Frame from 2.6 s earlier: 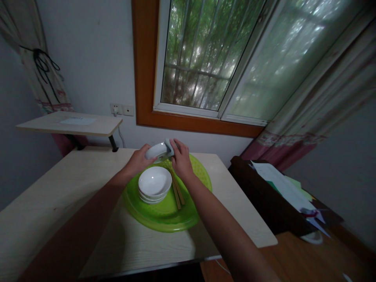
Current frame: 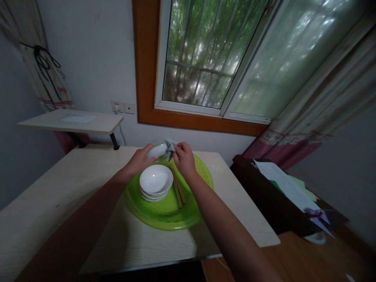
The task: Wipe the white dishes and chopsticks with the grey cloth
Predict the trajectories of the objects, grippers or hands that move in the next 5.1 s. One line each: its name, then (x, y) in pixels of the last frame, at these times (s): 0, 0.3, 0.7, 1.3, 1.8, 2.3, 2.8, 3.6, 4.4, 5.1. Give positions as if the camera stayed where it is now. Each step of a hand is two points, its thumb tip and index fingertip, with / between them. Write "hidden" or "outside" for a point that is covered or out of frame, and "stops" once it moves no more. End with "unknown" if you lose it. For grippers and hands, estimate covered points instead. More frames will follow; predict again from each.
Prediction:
grey cloth: (170, 147) (176, 148) (176, 151) (176, 151) (180, 147) (184, 145) (164, 148) (176, 151) (175, 149) (160, 148)
left hand: (158, 158)/(155, 153) (157, 157)/(153, 152) (157, 156)/(152, 151) (158, 157)/(155, 148) (157, 157)/(153, 150) (156, 153)/(150, 147) (157, 157)/(152, 151) (153, 150)/(145, 144) (157, 156)/(152, 149) (157, 157)/(152, 151)
right hand: (174, 152)/(169, 144) (177, 152)/(176, 145) (173, 155)/(177, 143) (179, 155)/(178, 140) (178, 152)/(184, 140) (187, 152)/(185, 142) (170, 158)/(163, 141) (172, 152)/(175, 146) (178, 155)/(178, 138) (167, 157)/(157, 145)

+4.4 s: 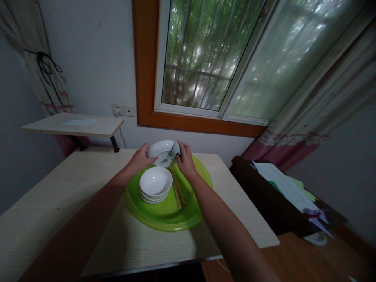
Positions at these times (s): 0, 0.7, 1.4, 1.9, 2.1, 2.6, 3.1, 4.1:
white plate with flower print: (162, 153) (154, 152) (159, 151) (157, 148) (158, 146) (161, 149) (163, 154) (159, 153)
grey cloth: (175, 151) (160, 150) (173, 147) (167, 147) (174, 150) (175, 150) (176, 150) (169, 148)
left hand: (157, 158)/(152, 151) (157, 159)/(152, 153) (156, 156)/(149, 150) (154, 153)/(146, 147) (151, 151)/(144, 146) (154, 154)/(147, 146) (157, 158)/(154, 150) (157, 159)/(152, 155)
right hand: (178, 157)/(177, 140) (166, 159)/(157, 147) (177, 156)/(174, 139) (172, 157)/(164, 144) (176, 154)/(174, 146) unknown

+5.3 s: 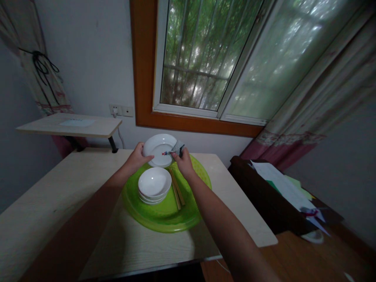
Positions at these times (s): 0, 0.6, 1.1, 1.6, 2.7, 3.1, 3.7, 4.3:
grey cloth: (177, 150) (173, 148) (165, 145) (167, 146) (177, 151) (168, 145) (159, 147) (157, 149)
left hand: (154, 156)/(147, 148) (155, 158)/(149, 154) (153, 153)/(147, 147) (153, 154)/(146, 148) (154, 154)/(147, 148) (153, 153)/(147, 147) (149, 149)/(147, 146) (146, 147)/(146, 144)
right hand: (173, 153)/(176, 148) (175, 155)/(176, 139) (172, 156)/(166, 142) (173, 156)/(169, 141) (177, 153)/(173, 154) (174, 156)/(170, 140) (164, 161)/(153, 152) (162, 164)/(152, 157)

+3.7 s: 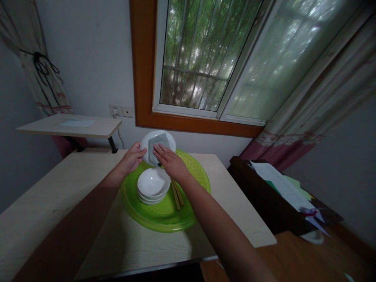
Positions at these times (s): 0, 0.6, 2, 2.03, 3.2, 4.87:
white plate with flower print: (158, 146) (155, 146) (153, 143) (154, 143) (163, 144) (173, 161)
grey cloth: (158, 147) (156, 149) (175, 151) (175, 152) (181, 150) (186, 167)
left hand: (148, 149)/(146, 146) (145, 147)/(145, 144) (138, 145)/(136, 145) (138, 145)/(136, 145) (150, 150)/(150, 148) (149, 185)/(153, 182)
right hand: (162, 161)/(152, 152) (161, 164)/(151, 157) (175, 153)/(171, 153) (175, 153)/(172, 154) (175, 152)/(177, 145) (187, 171)/(184, 164)

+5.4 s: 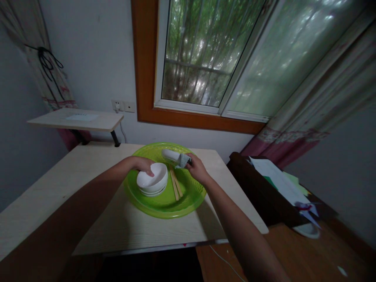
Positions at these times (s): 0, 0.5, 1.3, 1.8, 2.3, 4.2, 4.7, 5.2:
white plate with flower print: (173, 157) (169, 161) (150, 181) (154, 185) (154, 185) (157, 183) stops
grey cloth: (183, 161) (179, 164) (162, 180) (171, 175) (172, 182) hidden (186, 164) (175, 182)
stack of white bowls: (152, 179) (149, 172) (146, 161) hidden hidden (155, 165) stops
pair of wooden chopsticks: (177, 183) (177, 183) (177, 183) (177, 183) (177, 183) hidden (181, 146) (158, 178)
pair of wooden chopsticks: (175, 186) (175, 186) (175, 186) (175, 186) (175, 186) hidden (180, 146) (162, 188)
left hand: (155, 173)/(156, 170) (151, 163)/(155, 159) (149, 149)/(151, 148) unknown
right hand: (185, 165)/(182, 159) (184, 167)/(180, 163) (164, 185)/(162, 185) (177, 177)/(173, 177) (177, 186)/(176, 181) unknown

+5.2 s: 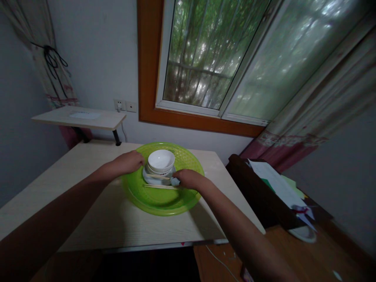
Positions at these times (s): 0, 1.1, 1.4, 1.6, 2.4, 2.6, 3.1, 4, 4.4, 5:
grey cloth: (175, 181) (183, 170) (186, 167) (182, 162) (180, 169) (177, 173) (184, 162) (189, 152) (188, 151) (187, 149)
pair of wooden chopsticks: (159, 177) (156, 155) (159, 163) (164, 163) (168, 160) (169, 160) (167, 157) (175, 157) (176, 152) (177, 153)
left hand: (142, 165)/(143, 168) (160, 141)/(163, 147) (172, 151)/(172, 156) (175, 156)/(172, 158) (175, 166)/(173, 168) (174, 167)/(172, 170) (173, 156)/(170, 162) (177, 161)/(174, 166) (162, 158)/(163, 164) (162, 161)/(163, 166)

